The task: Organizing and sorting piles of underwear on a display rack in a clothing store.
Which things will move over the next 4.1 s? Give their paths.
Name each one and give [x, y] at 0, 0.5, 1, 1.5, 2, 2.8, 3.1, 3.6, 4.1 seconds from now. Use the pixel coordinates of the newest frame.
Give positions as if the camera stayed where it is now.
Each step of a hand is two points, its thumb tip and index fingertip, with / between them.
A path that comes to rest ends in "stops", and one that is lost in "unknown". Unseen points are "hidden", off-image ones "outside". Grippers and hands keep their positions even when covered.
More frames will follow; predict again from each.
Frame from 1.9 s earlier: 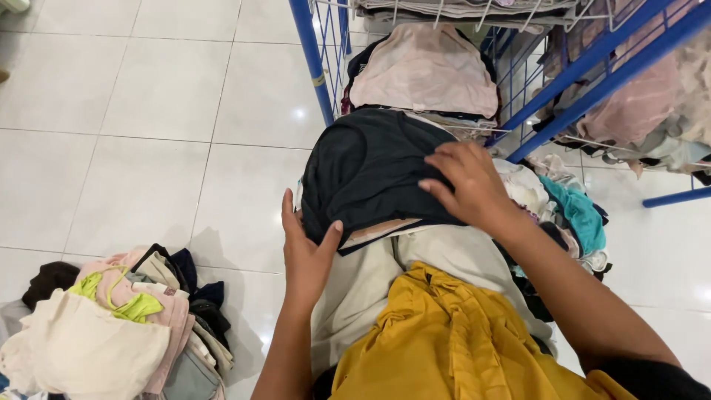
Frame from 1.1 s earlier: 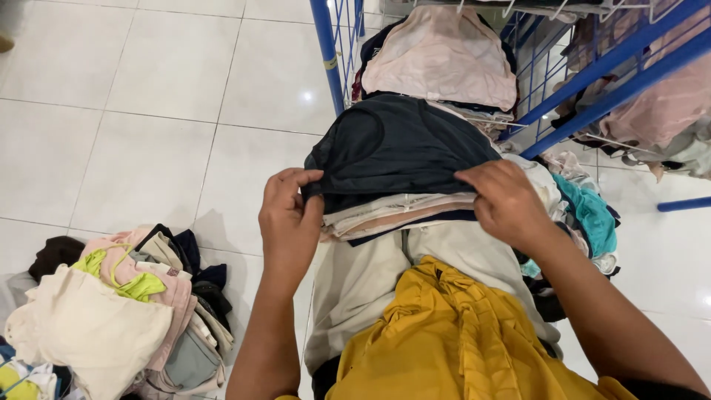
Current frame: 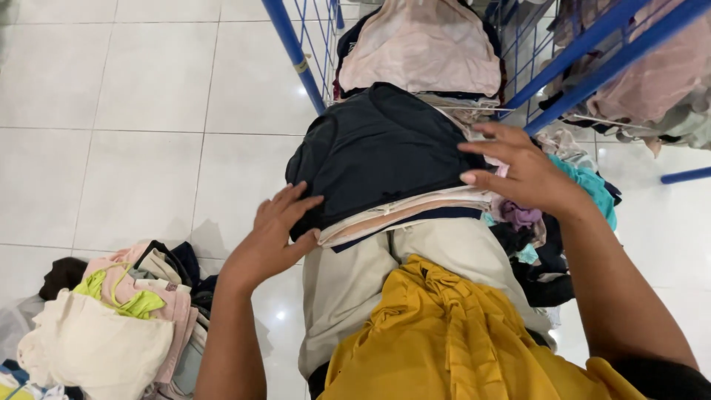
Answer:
dark navy briefs: [383, 153] [346, 156] stops
white briefs with striped waistband: [513, 180] [513, 180] [513, 180] [524, 107] [601, 109] [585, 173] [343, 189] [350, 184] [336, 183]
left hand: [317, 230]/[319, 194] [394, 160]/[391, 119] [535, 204]/[551, 177] [483, 229]/[484, 217] [486, 226]/[483, 218] [404, 223]/[408, 172] [321, 227]/[330, 207] [300, 224]/[278, 201] [263, 201]/[266, 187]
right hand: [469, 182]/[464, 148] [411, 159]/[419, 122] [493, 183]/[495, 175] [502, 169]/[516, 158] [551, 173]/[561, 168] [553, 72]/[552, 48] [391, 159]/[386, 136] [394, 221]/[375, 191] [464, 168]/[440, 139]

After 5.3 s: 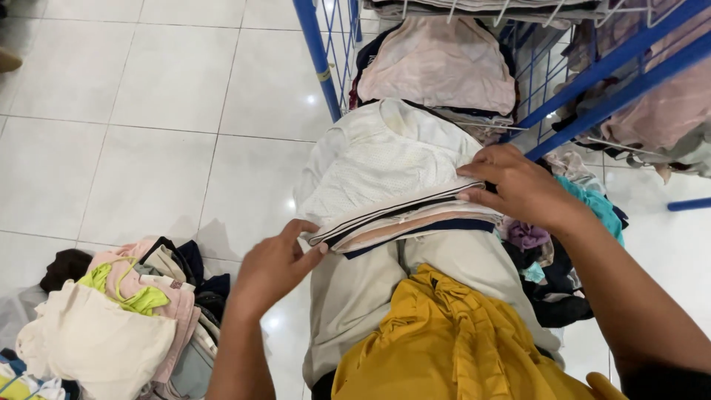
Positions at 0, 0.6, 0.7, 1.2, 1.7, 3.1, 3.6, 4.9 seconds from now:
pink briefs with script print: [510, 183] [510, 183] [510, 183] [486, 187] [530, 181] [511, 60] [390, 155] [356, 163]
maroon floral briefs: [523, 164] [523, 164] [523, 164] [523, 164] [523, 164] [523, 164] hidden [498, 177]
left hand: [323, 249]/[311, 230] [414, 160]/[417, 125] [414, 158]/[416, 123] [541, 221]/[561, 207] [508, 237]/[514, 218] [373, 25]/[377, 8] [336, 227]/[342, 212] [500, 194]/[508, 168]
right hand: [471, 189]/[463, 168] [438, 168]/[446, 137] [449, 167]/[457, 136] [517, 181]/[535, 181] [581, 182]/[571, 172] unknown

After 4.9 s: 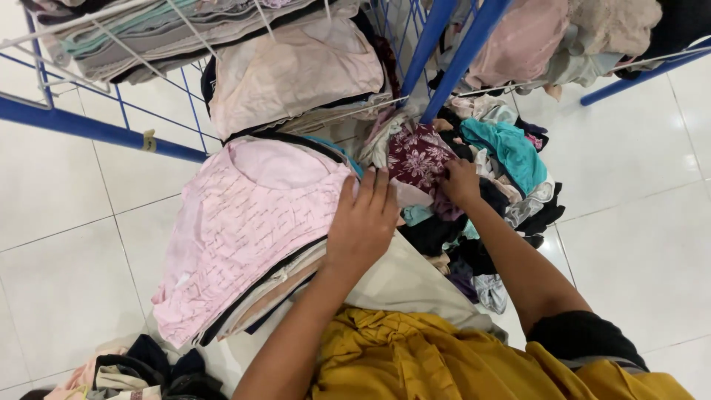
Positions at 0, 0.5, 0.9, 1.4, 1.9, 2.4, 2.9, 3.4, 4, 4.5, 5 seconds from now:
maroon floral briefs: [419, 156] [444, 148] [482, 141] [495, 194] [462, 196] [375, 124] [349, 140] [321, 115] [325, 113] [323, 109] [320, 105]
left hand: [397, 214]/[393, 186] [391, 212]/[390, 192] [392, 219]/[390, 202] [438, 232]/[424, 189] [446, 116]/[428, 109] [373, 80]/[377, 85] [248, 123]/[255, 124] [202, 100]/[217, 91] [267, 149]/[270, 154] [187, 65]/[203, 52] [258, 142]/[255, 145]
right hand: [439, 177]/[448, 161] [469, 139]/[469, 141] [531, 84]/[523, 81] [530, 97]/[507, 83] [451, 94]/[451, 75] [404, 112]/[414, 68] [436, 116]/[440, 104] [399, 77]/[404, 69] [405, 114]/[401, 100] [403, 76]/[409, 68] [412, 110]/[401, 94]

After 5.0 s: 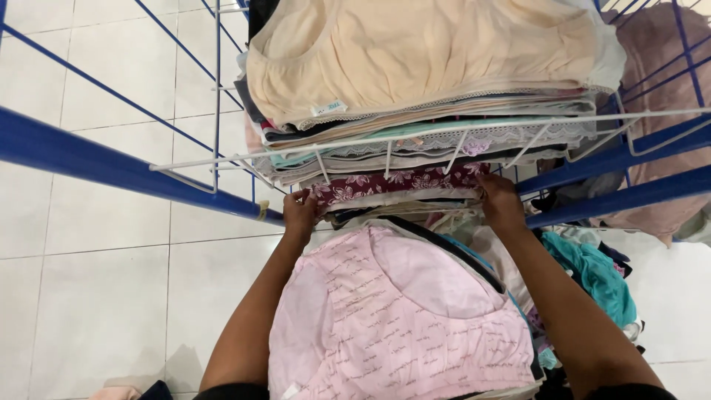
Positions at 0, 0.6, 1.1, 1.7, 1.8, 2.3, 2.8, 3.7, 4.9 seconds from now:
pink briefs with script print: [394, 317] [394, 317] [373, 350] [358, 341] [349, 337] [365, 349] stops
plain pale pink briefs: [505, 264] [505, 264] [505, 264] [505, 264] [505, 264] [505, 264] [485, 263] [576, 306] [596, 267]
stack of assorted briefs: [402, 333] [402, 333] [390, 379] outside outside outside stops
left hand: [313, 191]/[308, 191] [288, 242]/[298, 238] outside/[280, 378] outside outside unknown
right hand: [486, 192]/[478, 174] [494, 230]/[491, 209] [487, 360]/[480, 282] [472, 383]/[479, 313] [469, 357]/[477, 301] [502, 300]/[497, 298] [485, 285]/[487, 285] [628, 265]/[621, 264] [629, 243]/[613, 238]

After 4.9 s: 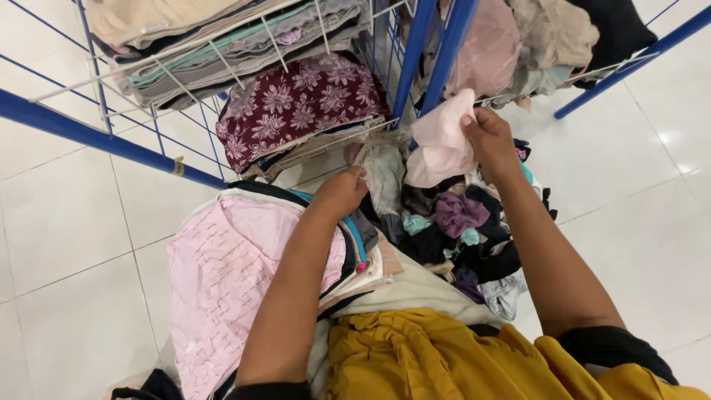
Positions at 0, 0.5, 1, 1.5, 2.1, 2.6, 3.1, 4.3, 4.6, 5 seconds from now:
plain pale pink briefs: [442, 142] [446, 234] [386, 185] [369, 189] [333, 149] [338, 135] [341, 127] [309, 139] [287, 97] [287, 97]
left hand: [368, 183]/[364, 172] [424, 164]/[407, 128] [311, 140]/[309, 131] [252, 171]/[257, 165] [225, 169]/[225, 170] [221, 145]/[206, 133] [266, 184]/[266, 186] [252, 181]/[252, 178] [215, 176]/[222, 168] [295, 154]/[296, 131]
right hand: [462, 119]/[455, 121] [416, 154]/[410, 141] [464, 143]/[471, 130] [464, 137]/[463, 134] [442, 118]/[427, 116] [396, 92]/[396, 84] [389, 128]/[387, 120] [384, 142]/[379, 121] [406, 186]/[401, 166] [427, 213]/[425, 198]

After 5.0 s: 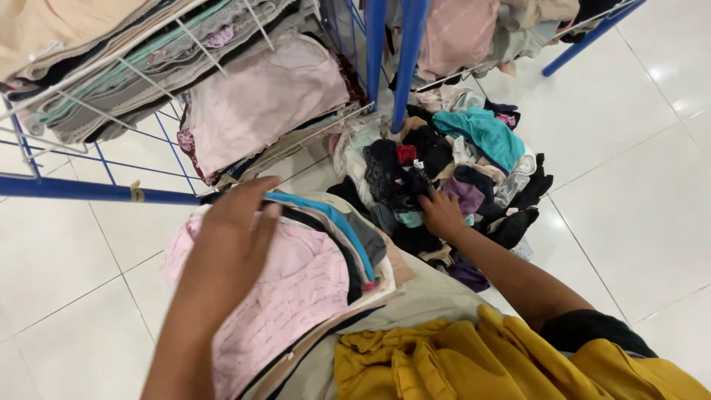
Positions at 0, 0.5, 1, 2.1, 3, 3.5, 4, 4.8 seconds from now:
black briefs with white tag: [422, 161] [417, 155] [434, 152] [436, 273] [257, 353] outside [232, 360] [201, 359]
left hand: [274, 211]/[271, 181] [386, 197]/[387, 187] [387, 192]/[384, 180] [312, 241]/[314, 224] [226, 389]/[220, 372] [213, 346]/[192, 344] [155, 351]/[133, 334] outside/[193, 375]
right hand: [425, 213]/[422, 197] [425, 170]/[427, 174] [461, 153]/[460, 151] [529, 158]/[519, 144] [381, 279]/[337, 255] [244, 325]/[175, 324] [315, 179]/[275, 187] [331, 257]/[301, 269]

